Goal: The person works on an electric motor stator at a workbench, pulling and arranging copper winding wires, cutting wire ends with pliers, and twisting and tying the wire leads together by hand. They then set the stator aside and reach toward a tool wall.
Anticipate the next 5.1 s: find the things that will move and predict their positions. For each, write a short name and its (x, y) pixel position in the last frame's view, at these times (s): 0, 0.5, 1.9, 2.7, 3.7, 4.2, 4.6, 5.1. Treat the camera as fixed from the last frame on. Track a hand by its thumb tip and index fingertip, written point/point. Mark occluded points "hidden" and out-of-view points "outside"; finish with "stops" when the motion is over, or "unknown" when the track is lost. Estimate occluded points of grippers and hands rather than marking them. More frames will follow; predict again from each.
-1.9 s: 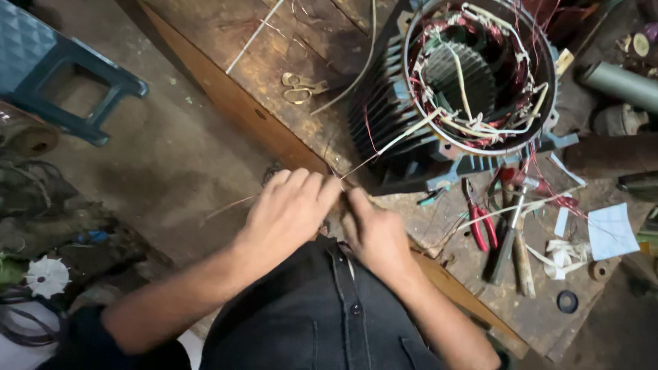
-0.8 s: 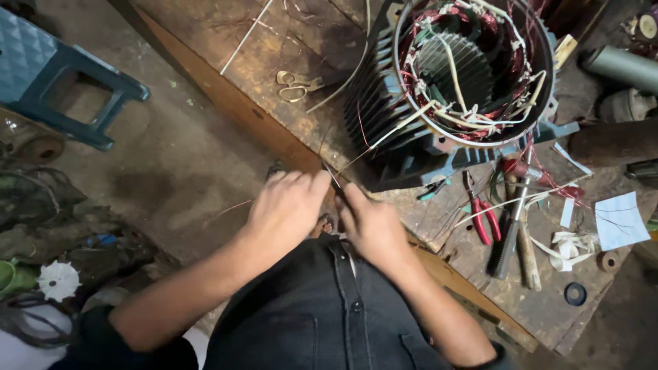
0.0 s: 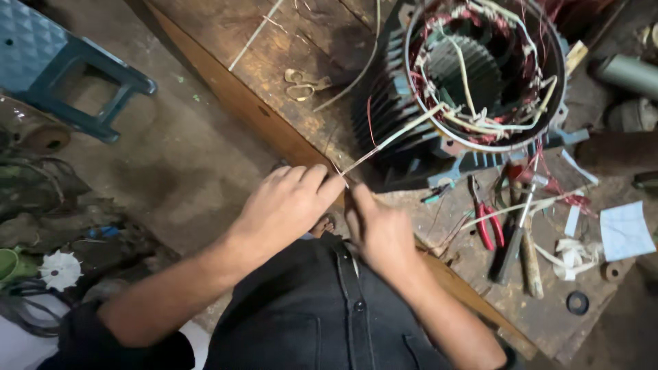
dark-bladed knife: (343, 180) (409, 159) (373, 150) (377, 148) (370, 162) (348, 179) (422, 177) (356, 170)
copper lead with white sleeve: (377, 149) (378, 135) (376, 142) (380, 147) (376, 144) (376, 143) (386, 141) (382, 150)
left hand: (320, 212)/(332, 184) (328, 160)/(335, 153) (315, 186)/(325, 172) (324, 204)/(333, 191) (320, 205)/(326, 190) (315, 194)/(327, 183) (395, 153)/(366, 146) (327, 189)/(344, 172)
right hand: (356, 201)/(361, 181) (398, 184)/(404, 171) (368, 179)/(379, 179) (376, 176)/(385, 180) (360, 180)/(370, 179) (351, 185)/(361, 181) (415, 191)/(416, 192) (372, 188)/(382, 173)

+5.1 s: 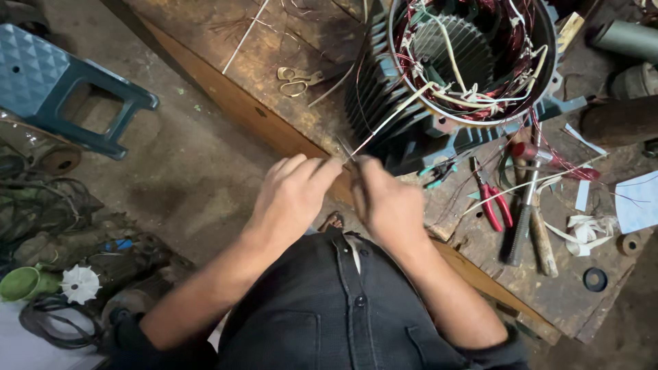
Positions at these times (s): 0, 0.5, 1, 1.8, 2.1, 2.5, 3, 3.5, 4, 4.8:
dark-bladed knife: (351, 157) (340, 167) (342, 165) (353, 169) (417, 153) (361, 160) (419, 169) (412, 185) (372, 183) (367, 149)
copper lead with white sleeve: (373, 134) (371, 135) (368, 132) (374, 137) (363, 96) (369, 133) (376, 122) (393, 125) (380, 113) (363, 123)
left hand: (323, 177)/(337, 159) (324, 196)/(329, 170) (323, 169)/(327, 182) (335, 189)/(329, 183) (324, 129)/(328, 118) (314, 188)/(319, 173) (334, 161)/(348, 119) (366, 162)/(388, 144) (362, 139)/(369, 127) (300, 173)/(312, 159)
right hand: (368, 173)/(377, 158) (358, 183)/(366, 172) (353, 175)/(362, 170) (356, 190)/(367, 188) (411, 173)/(417, 164) (360, 175)/(369, 170) (401, 175)/(400, 176) (401, 198)/(398, 202) (365, 196)/(370, 201) (360, 171)/(365, 165)

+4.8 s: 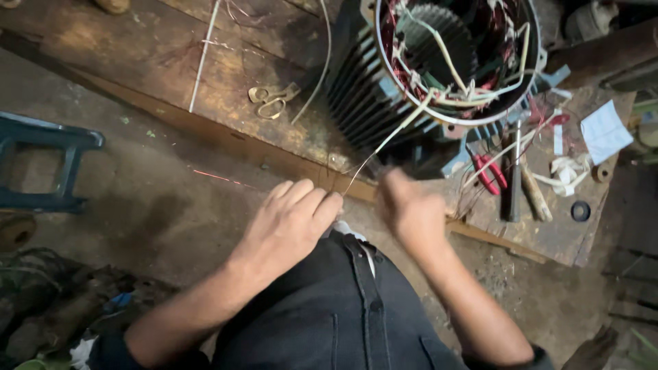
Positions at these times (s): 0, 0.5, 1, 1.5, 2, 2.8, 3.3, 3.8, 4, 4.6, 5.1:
dark-bladed knife: (378, 169) (375, 164) (352, 174) (336, 189) (399, 153) (355, 177) (337, 180) (356, 176) (338, 178) (365, 164) (429, 144)
copper lead with white sleeve: (376, 151) (376, 147) (373, 148) (372, 147) (369, 135) (372, 146) (376, 148) (372, 146) (371, 146) (372, 144) (377, 135)
left hand: (326, 217)/(334, 200) (330, 211)/(324, 202) (322, 207)/(329, 182) (319, 207)/(317, 184) (318, 170)/(321, 163) (317, 207)/(327, 191) (321, 203)/(330, 184) (321, 207)/(322, 191) (317, 199)/(327, 185) (316, 216)/(329, 191) (317, 173)/(337, 167)
right hand: (376, 191)/(381, 185) (367, 188)/(373, 177) (364, 189)/(365, 174) (357, 201)/(361, 186) (390, 182)/(395, 170) (368, 191)/(372, 187) (355, 200)/(358, 188) (374, 184)/(377, 168) (356, 192)/(357, 170) (365, 183)/(372, 169) (416, 169)/(424, 157)

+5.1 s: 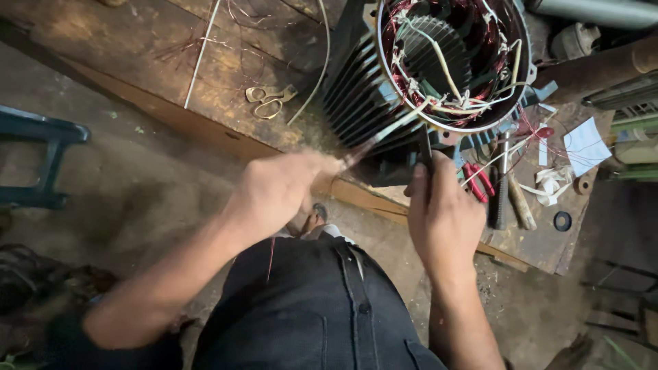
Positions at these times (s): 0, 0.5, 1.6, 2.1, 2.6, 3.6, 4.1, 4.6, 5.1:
dark-bladed knife: (426, 149) (374, 151) (333, 180) (331, 183) (422, 151) (425, 154) (379, 157) (376, 156) (592, 217)
copper lead with white sleeve: (376, 138) (372, 145) (370, 147) (371, 149) (367, 128) (392, 137) (376, 147) (382, 155) (380, 156)
left hand: (316, 172)/(335, 167) (312, 200)/(324, 187) (311, 206)/(327, 186) (316, 211)/(328, 189) (334, 184)/(338, 169) (405, 170)/(381, 130) (339, 215)/(338, 220) (344, 242)/(353, 220) (334, 225)/(328, 191)
right hand: (412, 173)/(420, 161) (372, 181)/(380, 181) (343, 202)/(351, 182) (342, 202)/(348, 186) (406, 169)/(417, 166) (421, 176)/(416, 169) (372, 194)/(377, 183) (376, 198)/(382, 194) (580, 219)/(557, 218)

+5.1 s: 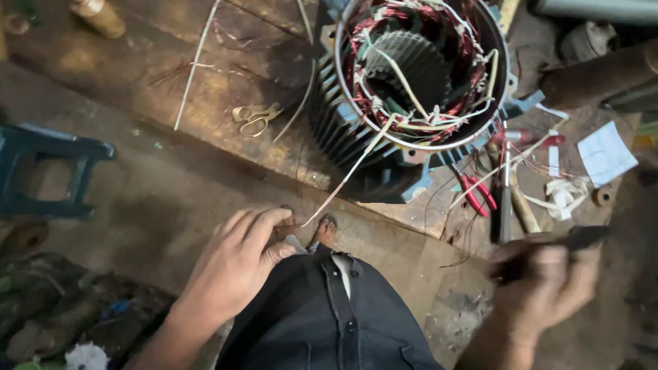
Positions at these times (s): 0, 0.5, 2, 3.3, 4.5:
dark-bladed knife: (571, 242) (574, 256) (587, 154) (501, 188) (454, 183)
copper lead with white sleeve: (350, 175) (386, 112) (346, 180) stops
long thin copper lead wire: hidden (505, 146) (514, 114) (486, 158) (492, 178)
left hand: (292, 247)/(287, 213) (399, 147)/(400, 106) (472, 141)/(465, 137) (449, 200)/(442, 199) (453, 248)/(459, 223)
right hand: (555, 244)/(535, 241) (559, 257)/(549, 259) (585, 157)/(581, 154) (502, 200)/(503, 184) (458, 189)/(467, 182)

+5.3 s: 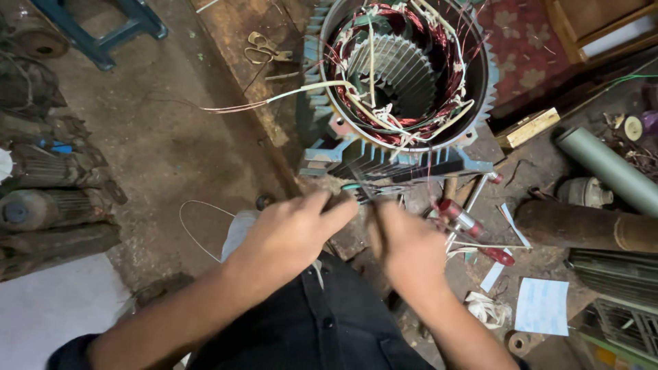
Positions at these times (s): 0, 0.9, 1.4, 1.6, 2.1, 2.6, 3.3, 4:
dark-bladed knife: (365, 191) (386, 185) (354, 196) (364, 204) (395, 179) (355, 201) (379, 198) (420, 169)
long thin copper lead wire: (378, 173) (375, 179) (367, 174) (367, 174) (373, 175) (372, 172) (371, 177) (358, 160)
left hand: (327, 223)/(353, 202) (348, 228)/(357, 218) (331, 220)/(336, 199) (335, 219)/(338, 206) (332, 219)/(342, 204) (338, 216)/(336, 208) (337, 227)/(336, 217) (351, 206)/(361, 201)
right hand: (380, 209)/(392, 198) (383, 205)/(388, 201) (371, 217)/(375, 201) (366, 215)/(371, 200) (381, 202)/(391, 199) (366, 219)/(371, 207) (377, 210)/(384, 200) (414, 197)/(420, 185)

